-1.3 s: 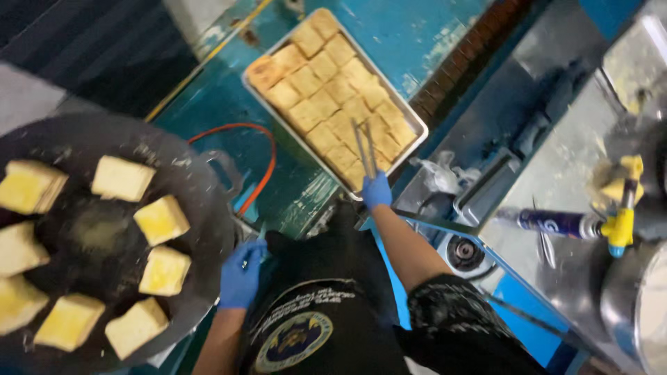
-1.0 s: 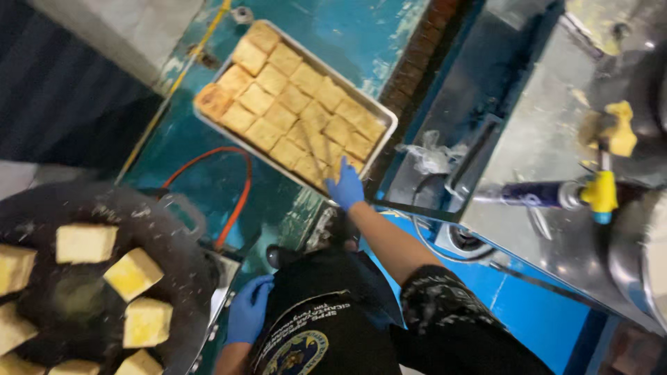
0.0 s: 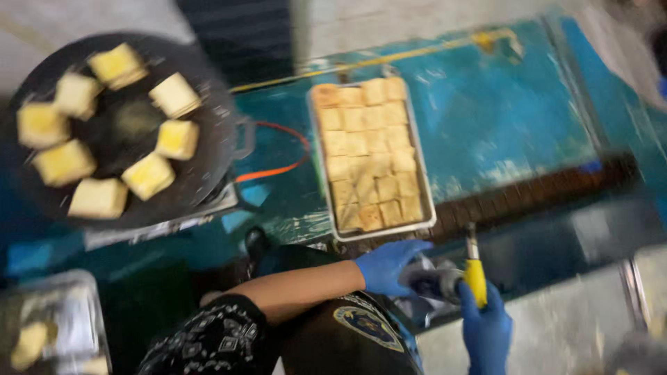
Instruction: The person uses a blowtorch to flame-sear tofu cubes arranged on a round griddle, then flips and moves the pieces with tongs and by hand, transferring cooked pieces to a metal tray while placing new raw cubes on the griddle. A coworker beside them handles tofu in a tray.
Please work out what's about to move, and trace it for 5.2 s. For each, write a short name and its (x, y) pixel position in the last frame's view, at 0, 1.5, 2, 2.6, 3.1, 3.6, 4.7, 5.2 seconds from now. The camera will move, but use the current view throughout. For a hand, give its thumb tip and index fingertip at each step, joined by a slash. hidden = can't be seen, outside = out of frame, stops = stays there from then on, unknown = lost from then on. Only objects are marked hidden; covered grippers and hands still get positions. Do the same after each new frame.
blowtorch with yellow head and blue gas canister: (453, 284) (348, 213) (328, 200) (288, 167) (230, 166) (211, 170) (223, 181) (226, 180)
left hand: (415, 296)/(432, 243) (369, 237)/(369, 192) (351, 216)/(352, 181) (323, 180)/(292, 141) (273, 195)/(279, 203) (228, 255)/(234, 260) (229, 255)/(227, 258) (235, 257)/(236, 261)
right hand: (465, 288)/(481, 283) (378, 219)/(382, 199) (353, 208)/(360, 185) (317, 223)/(323, 185) (275, 202)/(268, 161) (254, 197)/(245, 159) (267, 209)/(258, 168) (270, 210)/(261, 171)

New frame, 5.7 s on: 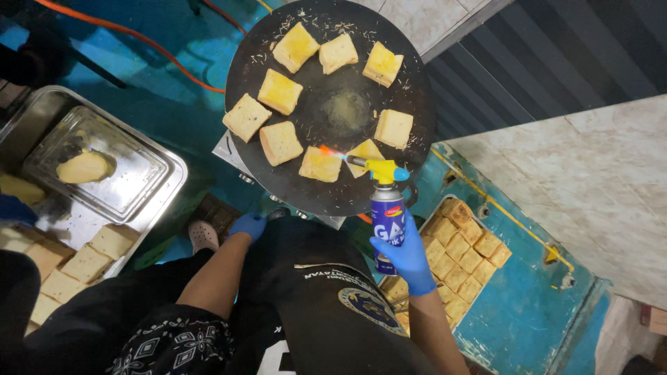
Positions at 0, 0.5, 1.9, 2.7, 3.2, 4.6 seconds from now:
blowtorch with yellow head and blue gas canister: (388, 209) (385, 222) (375, 237) (392, 254) (404, 267) (374, 235)
left hand: (267, 214)/(258, 216) (265, 221)/(260, 219) (278, 226)/(271, 223) (402, 257)/(400, 278) (409, 264)/(405, 282) (411, 296)/(408, 297)
right hand: (373, 241)/(393, 205) (373, 254)/(389, 216) (364, 272)/(386, 231) (395, 264)/(396, 240) (372, 277)/(419, 261) (380, 257)/(385, 223)

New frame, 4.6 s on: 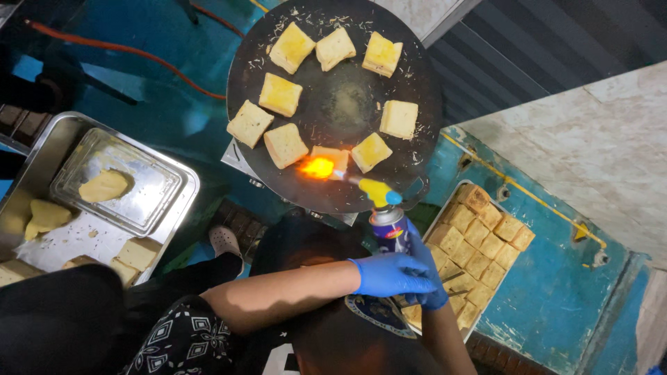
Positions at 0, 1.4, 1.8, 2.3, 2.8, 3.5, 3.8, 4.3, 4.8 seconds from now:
blowtorch with yellow head and blue gas canister: (389, 227) (405, 216) (408, 210) (412, 215) (404, 222) (400, 229) (389, 233) (405, 219) (420, 153)
left hand: (430, 286)/(428, 286) (430, 282)/(433, 286) (427, 279)/(430, 285) (417, 285)/(420, 291) (402, 293)/(408, 299) (394, 300)/(399, 307) (394, 304)/(395, 312) (392, 266)/(398, 273) (272, 210)/(276, 208)
right hand: (396, 249)/(399, 215) (394, 248)/(413, 207) (393, 242)/(417, 203) (393, 240)/(423, 209) (384, 248)/(418, 217) (379, 253)/(409, 227) (368, 258)/(398, 233) (388, 244)/(412, 215) (410, 184)/(439, 146)

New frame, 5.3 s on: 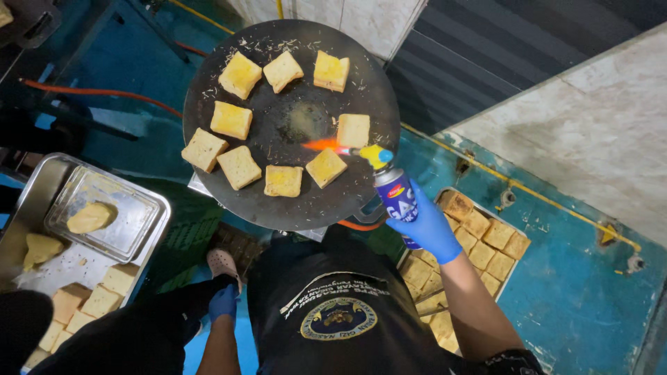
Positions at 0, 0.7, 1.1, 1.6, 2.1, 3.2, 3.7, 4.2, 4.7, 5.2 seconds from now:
blowtorch with yellow head and blue gas canister: (394, 190) (403, 188) (406, 186) (410, 172) (404, 189) (385, 107) (374, 96) (390, 98) (384, 120) (360, 129)
left hand: (233, 275)/(236, 280) (246, 247)/(246, 252) (242, 255)/(240, 258) (242, 256)/(241, 258) (235, 259)/(231, 262) (232, 284)/(232, 289) (233, 277)/(231, 279) (232, 278)/(232, 283) (232, 278)/(230, 282) (231, 285)/(228, 291)
right hand: (389, 222)/(408, 178) (396, 222)/(419, 178) (396, 220)/(423, 177) (397, 205)/(417, 168) (399, 221)/(411, 189) (381, 144)/(397, 95) (369, 133)/(387, 83) (385, 134)/(401, 88) (379, 155)/(394, 107) (363, 161)/(372, 107)

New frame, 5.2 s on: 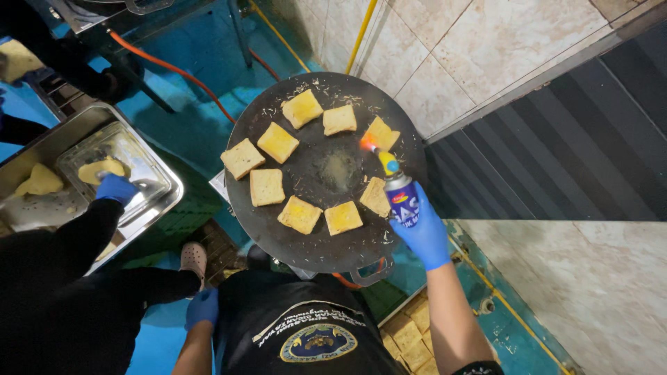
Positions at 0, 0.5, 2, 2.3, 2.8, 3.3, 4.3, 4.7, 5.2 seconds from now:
blowtorch with yellow head and blue gas canister: (400, 195) (369, 192) (383, 179) (385, 174) (363, 171) (375, 159) (354, 156) (368, 142) (342, 184)
left hand: (217, 282)/(209, 286) (214, 279)/(208, 283) (211, 283)/(206, 286) (210, 282)/(207, 285) (204, 290)/(202, 293) stops
right hand: (391, 221)/(417, 182) (360, 220)/(386, 182) (365, 205)/(395, 176) (365, 200)/(393, 170) (347, 201)/(374, 167) (357, 186)/(383, 156) (342, 186)/(362, 151) (352, 171)/(376, 140) (337, 213)/(358, 171)

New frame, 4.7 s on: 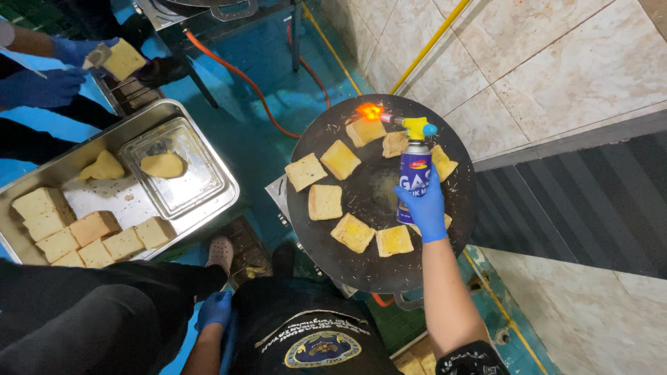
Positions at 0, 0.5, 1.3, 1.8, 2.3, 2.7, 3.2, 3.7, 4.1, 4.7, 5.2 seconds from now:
blowtorch with yellow head and blue gas canister: (416, 164) (387, 202) (376, 205) (388, 201) (399, 205) (387, 218) (391, 218) (398, 204) (386, 214) (383, 204) (405, 272)
left hand: (229, 286)/(225, 287) (231, 289)/(226, 289) (233, 285)/(231, 288) (235, 283)/(232, 287) (237, 280)/(232, 282) (238, 281)/(234, 281) (239, 281)/(234, 283) (240, 279)/(236, 281) (243, 282)/(239, 285) (300, 254)/(305, 257) (410, 303)/(408, 265)
right hand: (397, 190)/(424, 163) (378, 230)/(405, 192) (369, 235)/(390, 193) (377, 232)/(397, 194) (384, 233)/(408, 199) (377, 248)/(397, 209) (380, 248)/(402, 211) (384, 234)/(408, 199) (376, 246)/(395, 205) (371, 235)/(393, 195) (390, 298)/(420, 270)

